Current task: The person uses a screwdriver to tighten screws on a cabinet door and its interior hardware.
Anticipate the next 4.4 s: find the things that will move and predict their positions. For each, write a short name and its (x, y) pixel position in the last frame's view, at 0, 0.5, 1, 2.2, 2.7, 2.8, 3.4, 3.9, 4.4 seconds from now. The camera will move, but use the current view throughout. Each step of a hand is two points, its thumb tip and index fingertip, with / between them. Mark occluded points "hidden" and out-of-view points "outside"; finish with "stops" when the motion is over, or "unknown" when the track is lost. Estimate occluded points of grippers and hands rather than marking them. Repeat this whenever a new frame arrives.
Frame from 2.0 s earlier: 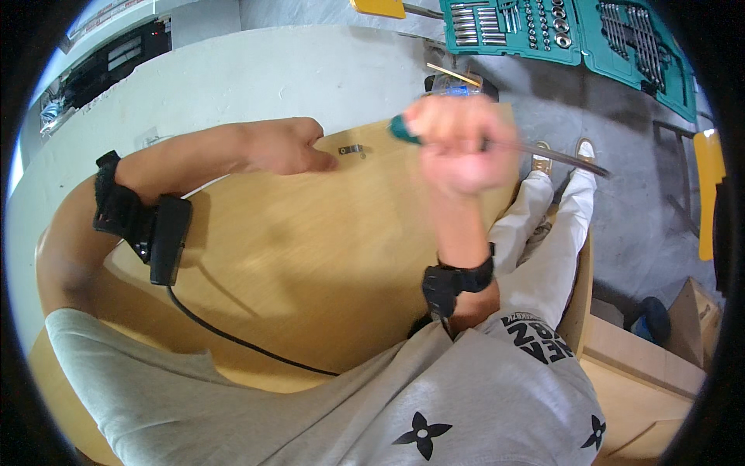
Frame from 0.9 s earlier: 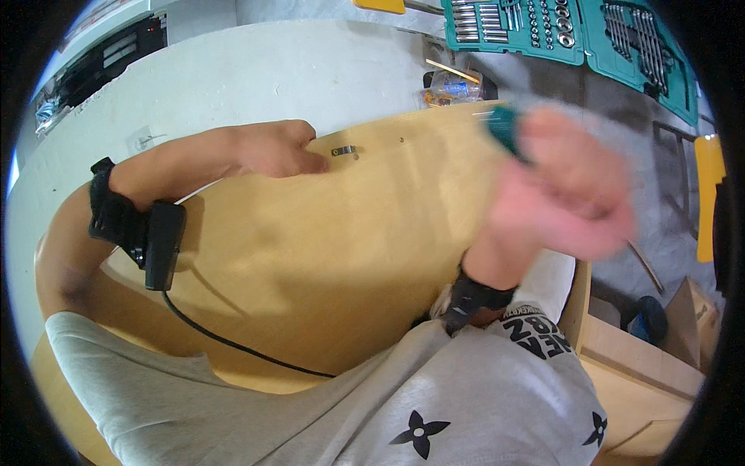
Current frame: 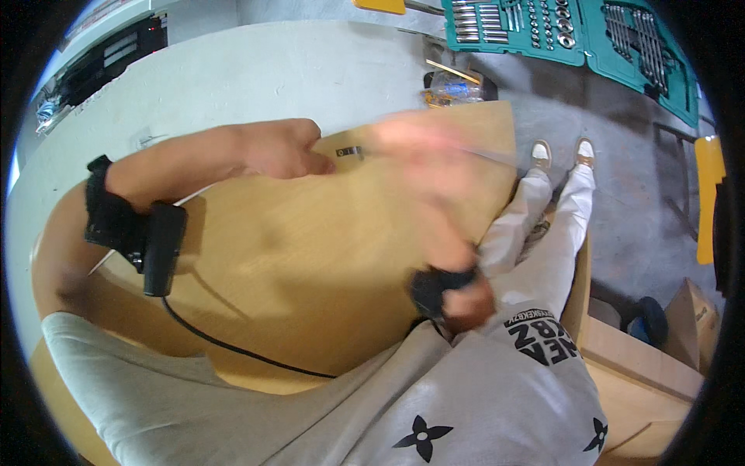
green-handled screwdriver: (448, 147) (463, 143) (502, 145) hidden (550, 333) (565, 357) (543, 373) (538, 366) (543, 363)
wooden cabinet door with metal latch: (314, 256) (314, 257) (312, 256) (212, 424) outside outside outside outside outside
left hand: (335, 165)/(313, 160) (335, 166)/(313, 159) (326, 161)/(313, 145) (537, 242)/(522, 230) (643, 324)/(637, 318) (635, 351)/(634, 347) (654, 354)/(657, 346) (680, 319)/(682, 312) (681, 323)/(681, 316)
right hand: (497, 137)/(477, 162) (455, 120)/(443, 150) (491, 111)/(476, 142) unknown

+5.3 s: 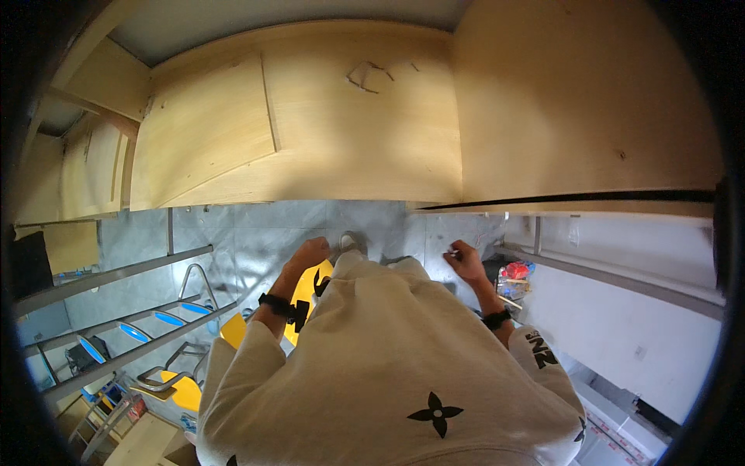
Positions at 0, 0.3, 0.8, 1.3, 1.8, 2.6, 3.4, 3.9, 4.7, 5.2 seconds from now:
green-handled screwdriver: (454, 254) (406, 214) (394, 79) (315, 126) (284, 154) (197, 281) (190, 366) (209, 423) (201, 424) (200, 429)
yellow chair: (303, 297) (303, 297) (303, 297) (303, 297) (303, 297) (294, 352) (229, 360) stops
left hand: (328, 247)/(326, 247) (291, 250)/(294, 254) (322, 319)/(324, 320) (375, 303)/(380, 302) (332, 323)/(334, 320) (256, 351)/(254, 358) outside (221, 454)/(226, 453) outside outside
right hand: (447, 253)/(453, 248) (402, 219)/(410, 216) (387, 83)/(395, 83) (313, 132)/(314, 130) (287, 159)/(280, 162) (201, 284)/(204, 283) (196, 367)/(196, 364) (216, 425)/(218, 423) (202, 425)/(201, 421) (204, 432)/(205, 429)

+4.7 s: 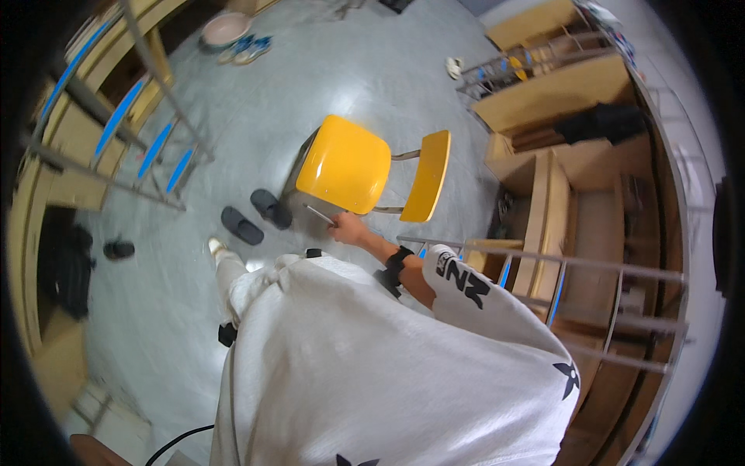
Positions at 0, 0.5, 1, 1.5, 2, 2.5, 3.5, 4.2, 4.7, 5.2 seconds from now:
green-handled screwdriver: (332, 223) (329, 210) (358, 101) (393, 103) (436, 56) (478, 77) (547, 79) (547, 88) (546, 85) (546, 105)
black T-shirt on purple hanger: (600, 123) (600, 123) (600, 123) (600, 123) (600, 123) (600, 123) (600, 123) (604, 193) (617, 236) (609, 253)
left hand: (255, 288)/(252, 277) (226, 146)/(231, 142) (326, 37)/(327, 41) (388, 16)/(387, 20) (436, 17)/(435, 22) outside (542, 87)/(542, 92) (542, 100)/(540, 102) (540, 94)/(537, 96) (539, 115)/(535, 116)
right hand: (335, 229)/(337, 230) (325, 227)/(327, 233) (347, 118)/(344, 124) (379, 117)/(375, 122) (422, 72)/(418, 75) (460, 88)/(456, 89) (600, 88)/(604, 87) (662, 141)/(665, 147) (672, 171)/(676, 180) unknown

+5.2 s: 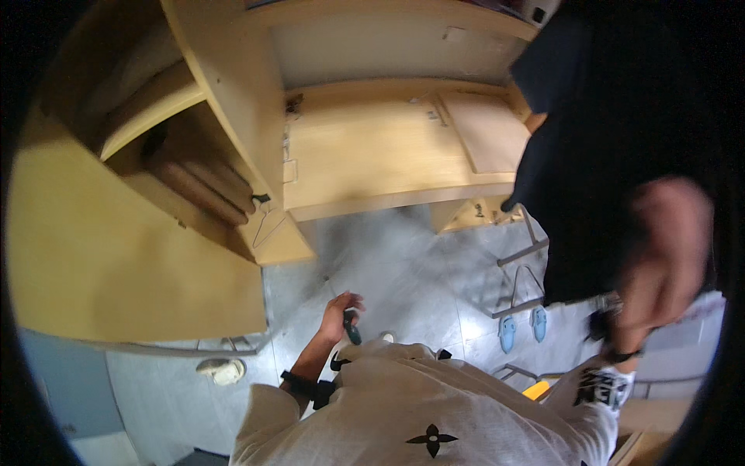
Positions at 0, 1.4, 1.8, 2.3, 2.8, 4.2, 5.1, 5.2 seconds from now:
green-handled screwdriver: (346, 315) (340, 161) stops
bunch of metal hinges and hardware: (293, 105) (293, 105) (291, 110) (285, 112) (285, 117) (287, 126) (322, 129) (324, 129)
left hand: (339, 295)/(353, 302) (318, 272)/(324, 272) (344, 289)/(348, 289) (373, 288)/(376, 289) (372, 276)/(375, 278) (364, 269)/(368, 273) (349, 265)/(355, 269) (348, 267)/(353, 271)

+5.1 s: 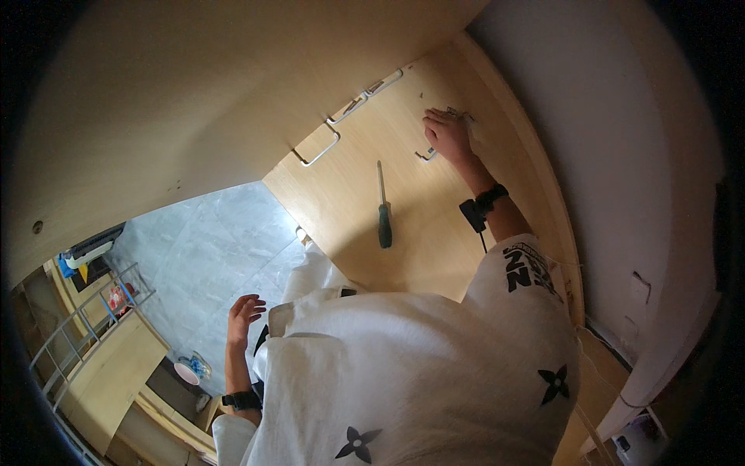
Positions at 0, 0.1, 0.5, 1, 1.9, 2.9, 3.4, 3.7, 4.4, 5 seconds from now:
green-handled screwdriver: (383, 205) (383, 205) (383, 205) (383, 205) (383, 205) (383, 205) (383, 205) (383, 205) (250, 281) (215, 299)
bunch of metal hinges and hardware: (448, 126) (450, 128) (443, 140) (443, 140) (424, 195) (416, 202) stops
small metal screw: hidden hidden hidden hidden hidden hidden (258, 266) (244, 260) (214, 245) (203, 272)
left hand: (252, 300)/(259, 298) (250, 299)/(257, 297) (248, 308)/(255, 305) (250, 306)/(257, 303) (251, 295)/(259, 292) (227, 290)/(235, 287) (236, 255)/(252, 258) (245, 252)/(254, 252) (204, 248)/(216, 239) (200, 275)/(205, 271)
right hand: (430, 120)/(430, 117) (432, 118)/(430, 113) (427, 81)/(416, 70) (421, 91)/(410, 77) (435, 195)/(432, 179) (433, 170)/(438, 165) (268, 259)/(270, 255) (339, 216)/(348, 208) (279, 290)/(275, 272) (246, 301)/(235, 285)

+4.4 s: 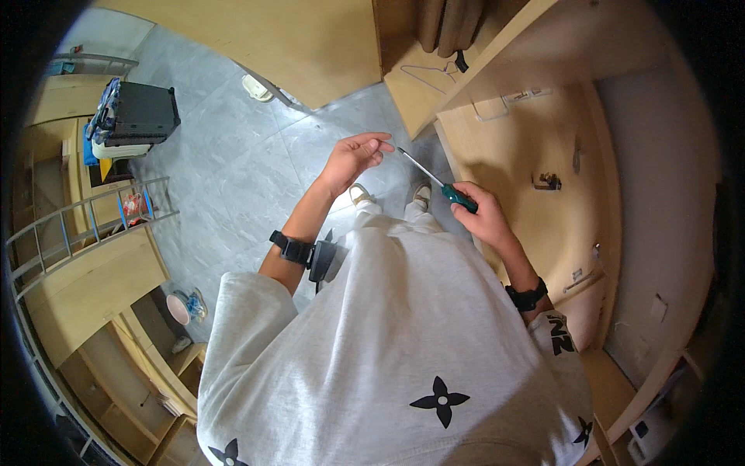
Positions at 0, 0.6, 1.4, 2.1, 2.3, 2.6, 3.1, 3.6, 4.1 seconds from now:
green-handled screwdriver: (440, 184) (409, 184) (359, 154) (363, 107) (374, 101) (378, 104) (387, 97) (388, 82) (384, 91)
small metal screw: (388, 142) (366, 163) (330, 153) (364, 90) (378, 79) (377, 76) (386, 71) (389, 58) (384, 64)
left hand: (377, 139)/(388, 138) (362, 164)/(365, 163) (327, 147)/(331, 151) (362, 87)/(364, 92) (374, 80)/(374, 85) (375, 75)/(374, 80) (369, 76)/(372, 82) (367, 92)/(370, 96) (365, 91)/(368, 95)
right hand: (457, 205)/(456, 188) (437, 200)/(430, 180) (380, 169)/(374, 157) (357, 110)/(365, 92) (370, 96)/(380, 82) (375, 90)/(379, 79) (383, 81)/(386, 72) (387, 65)/(391, 58) (382, 73)/(385, 63)

